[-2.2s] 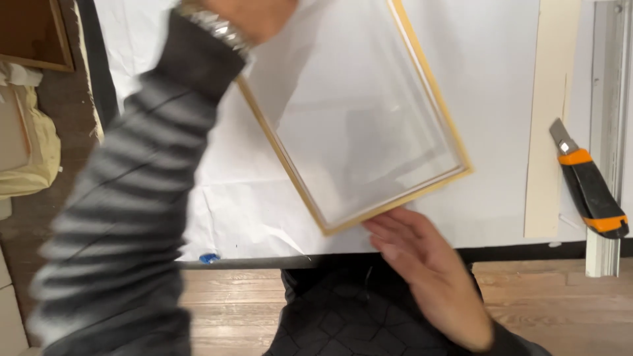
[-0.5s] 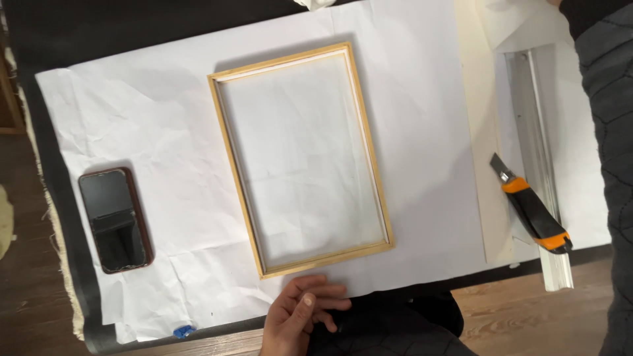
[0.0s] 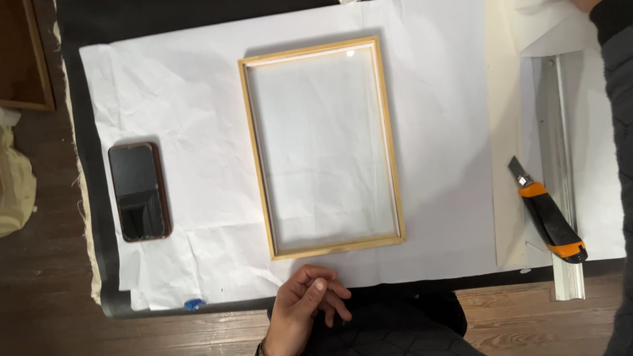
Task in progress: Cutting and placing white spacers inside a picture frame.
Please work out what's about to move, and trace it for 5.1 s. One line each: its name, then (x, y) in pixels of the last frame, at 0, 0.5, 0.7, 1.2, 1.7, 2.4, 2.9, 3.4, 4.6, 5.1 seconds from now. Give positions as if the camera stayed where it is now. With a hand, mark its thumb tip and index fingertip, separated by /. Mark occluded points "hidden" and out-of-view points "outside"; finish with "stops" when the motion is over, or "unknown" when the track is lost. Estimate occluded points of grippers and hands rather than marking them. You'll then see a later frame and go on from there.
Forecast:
orange and black utility knife: (548, 214) (548, 214) (548, 214) (548, 214) (548, 214) (548, 214) (548, 214) (548, 214) (548, 214) (535, 208)
long white spacer strip: hidden hidden (423, 237) (394, 234) (433, 214) (406, 225) (403, 231) (394, 233) (396, 233) (405, 229)
left hand: (320, 278)/(333, 276) (327, 298)/(330, 282) (335, 317)/(311, 283) (270, 304)/(260, 296) (264, 265)/(236, 239) (265, 256)/(233, 234) (265, 255)/(234, 234) (262, 252)/(243, 227) (367, 250)/(375, 232) (372, 239)/(376, 224)

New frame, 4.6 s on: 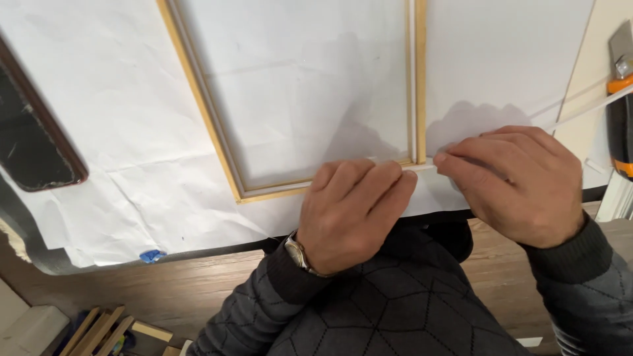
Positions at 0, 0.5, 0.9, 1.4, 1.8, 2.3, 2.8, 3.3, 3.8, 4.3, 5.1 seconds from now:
orange and black utility knife: (622, 104) (608, 102) (538, 148) (427, 220) (425, 219) (424, 219) (426, 220) (427, 220) (432, 230) (453, 242) (535, 218)
long white spacer strip: (433, 166) (449, 161) (449, 159) (452, 159) (450, 160) (453, 159) (452, 160) (452, 161) (459, 168) (474, 186) (497, 206)
left hand: (392, 193)/(406, 169) (399, 176)/(406, 157) (408, 177)/(409, 165) (416, 175)/(407, 164) (414, 177)/(406, 165) (413, 176)/(407, 164) (414, 176)/(407, 163) (412, 178)/(408, 161) (416, 186)/(408, 173) (431, 199)/(420, 187) (446, 228)/(452, 210)
right hand: (456, 162)/(446, 157) (592, 155)/(582, 152) unknown

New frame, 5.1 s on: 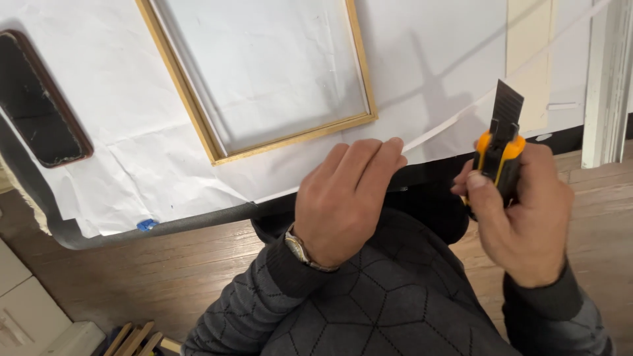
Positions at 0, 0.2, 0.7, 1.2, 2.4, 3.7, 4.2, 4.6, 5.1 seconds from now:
orange and black utility knife: (500, 150) (535, 134) (521, 152) (516, 153) (507, 148) (496, 144) stops
long white spacer strip: (440, 127) (460, 109) (538, 78) (550, 72) (539, 73) (551, 62) (547, 64) (544, 64) (601, 68)
left hand: (400, 160)/(397, 135) (416, 152)/(420, 123) (461, 125)/(481, 97) (469, 121)/(491, 95) (467, 119)/(488, 96) (457, 128)/(479, 98) stops
right hand: (479, 169)/(491, 154) (511, 157)/(527, 150) (510, 173)/(550, 136) (509, 178)/(538, 142) (503, 173)/(524, 134) (503, 176)/(512, 137) stops

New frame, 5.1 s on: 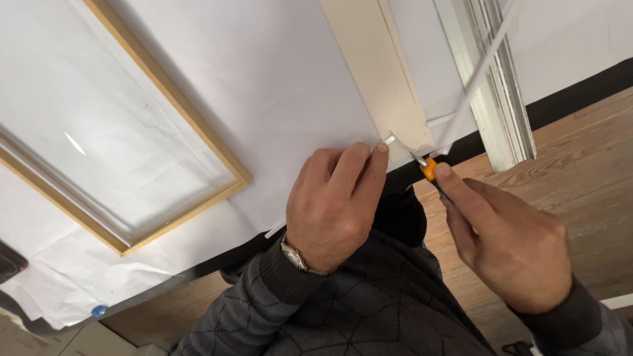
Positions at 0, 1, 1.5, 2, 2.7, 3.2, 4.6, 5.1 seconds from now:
orange and black utility knife: (431, 171) (502, 243) (391, 315) outside outside outside (371, 347) (427, 225)
short white spacer piece: (331, 186) (334, 274) (313, 351) outside outside outside outside outside
left hand: (369, 175)/(379, 141) (261, 295)/(262, 287) outside outside outside outside outside outside
right hand: (447, 203)/(443, 165) (418, 239)/(444, 239) (344, 311)/(362, 306) outside/(358, 333) outside/(335, 355) outside (336, 335)/(336, 331) (377, 205)/(377, 200)

